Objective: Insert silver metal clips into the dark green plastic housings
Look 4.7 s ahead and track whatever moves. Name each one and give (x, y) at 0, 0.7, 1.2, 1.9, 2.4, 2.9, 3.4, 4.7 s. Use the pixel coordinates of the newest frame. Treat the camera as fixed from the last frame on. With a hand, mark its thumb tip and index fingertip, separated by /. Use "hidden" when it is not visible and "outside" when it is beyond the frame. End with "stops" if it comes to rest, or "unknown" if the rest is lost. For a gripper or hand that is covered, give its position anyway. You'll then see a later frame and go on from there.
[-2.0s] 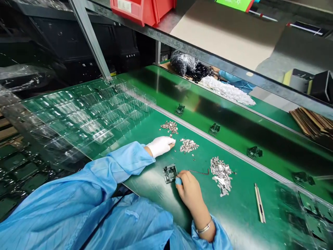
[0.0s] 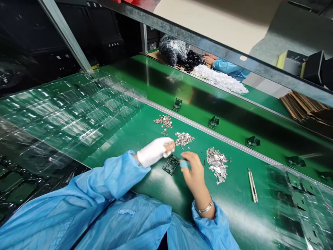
dark green plastic housing: (171, 165) (173, 161) (176, 166) (177, 166) (176, 165) (178, 163) (174, 169) (174, 164)
left hand: (175, 146)/(172, 148) (174, 167)/(177, 156) (177, 171)/(183, 160) (178, 172)/(183, 160) (177, 168)/(183, 158) (176, 164)/(180, 157) (175, 163)/(177, 162) (174, 168)/(178, 157)
right hand: (185, 163)/(181, 158) (190, 163)/(189, 163) (185, 166)/(184, 165) (186, 165)/(185, 165) (185, 164)/(184, 165) (184, 166)/(181, 164) (180, 168)/(176, 162) (183, 166)/(181, 165)

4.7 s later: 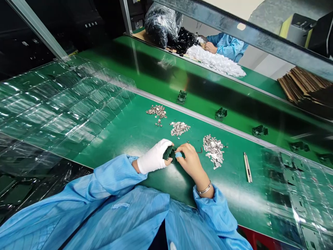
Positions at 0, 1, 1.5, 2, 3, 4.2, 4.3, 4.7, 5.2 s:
dark green plastic housing: (170, 153) (168, 160) (174, 154) (169, 153) (168, 153) (169, 155) (169, 157) (174, 157) (171, 158)
thin black hex key: (199, 152) (199, 152) (192, 151) (180, 147) (180, 145) (198, 154) stops
left hand: (170, 157)/(173, 146) (170, 151)/(170, 152) (170, 161)/(175, 147) (165, 158)/(169, 145) (164, 160)/(169, 146) (169, 161)/(173, 148) (168, 163)/(173, 150) (175, 158)/(176, 154) (171, 152)/(167, 156)
right hand: (179, 154)/(177, 154) (177, 155)/(172, 153) (189, 152)/(186, 149) (184, 159)/(179, 156) (183, 163)/(177, 160) (204, 155)/(200, 153) (213, 159)/(209, 156) (196, 160)/(194, 159) (179, 157)/(174, 154)

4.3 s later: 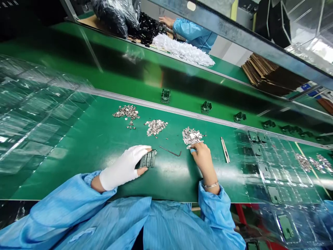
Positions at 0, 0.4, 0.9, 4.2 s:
left hand: (148, 166)/(151, 150) (151, 160)/(152, 156) (146, 154)/(144, 159) (89, 129)/(99, 127)
right hand: (194, 149)/(190, 147) (175, 156)/(172, 155) (156, 158)/(150, 156) (156, 157)/(149, 148)

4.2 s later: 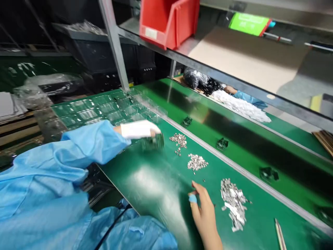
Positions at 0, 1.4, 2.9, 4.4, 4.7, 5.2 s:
dark green plastic housing: (153, 142) (186, 198) (187, 197) (191, 201) (193, 200) (197, 204)
left hand: (160, 147)/(163, 148) (183, 158)/(183, 161) (187, 213)/(186, 188) (181, 204)/(191, 191) (183, 194)/(191, 187) (186, 193)/(190, 190)
right hand: (193, 199)/(190, 185) (200, 200)/(197, 191) (198, 204)/(197, 204) (194, 198)/(191, 196) (193, 199)/(191, 196) (193, 202)/(190, 198)

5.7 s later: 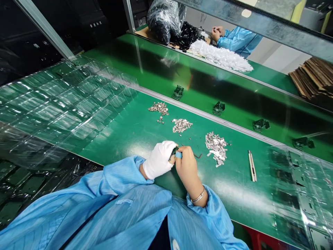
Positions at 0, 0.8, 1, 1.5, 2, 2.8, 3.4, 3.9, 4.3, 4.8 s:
dark green plastic housing: (174, 153) (160, 153) (161, 153) (161, 153) (161, 153) (168, 153) (163, 161) (164, 161) (169, 155) (169, 148)
thin black hex key: (197, 156) (197, 156) (197, 156) (197, 156) (197, 156) (197, 156) (197, 156) (197, 156) (185, 147) (181, 150)
left hand: (173, 154)/(177, 146) (168, 149)/(170, 144) (164, 145)/(167, 138) (173, 148)/(171, 151) (172, 166)/(166, 163) (169, 158)/(173, 147) (168, 151)/(168, 153) (168, 150)/(167, 153) (172, 166)/(172, 148) (166, 157)/(171, 145)
right hand: (180, 156)/(177, 153) (179, 144)/(175, 142) (184, 136)/(181, 135) (176, 149)/(172, 149) (171, 164)/(171, 165) (180, 153)/(177, 154) (175, 157)/(170, 153) (174, 155)/(170, 153) (189, 151)/(185, 148) (185, 158)/(180, 156)

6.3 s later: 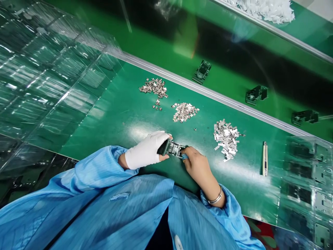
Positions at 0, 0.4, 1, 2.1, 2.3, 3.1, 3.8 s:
thin black hex key: (186, 147) (186, 147) (188, 147) (188, 148) (188, 148) (207, 149) (207, 149)
left hand: (167, 154)/(172, 139) (167, 154)/(172, 139) (167, 154)/(173, 138) (167, 155)/(173, 138) (167, 154)/(173, 138) (171, 166)/(172, 134) (173, 156)/(175, 144)
right hand: (188, 159)/(182, 155) (187, 158)/(182, 156) (186, 156)/(183, 157) (185, 157)/(183, 157) (186, 156)/(184, 158) (185, 155)/(188, 140) (185, 155)/(181, 152)

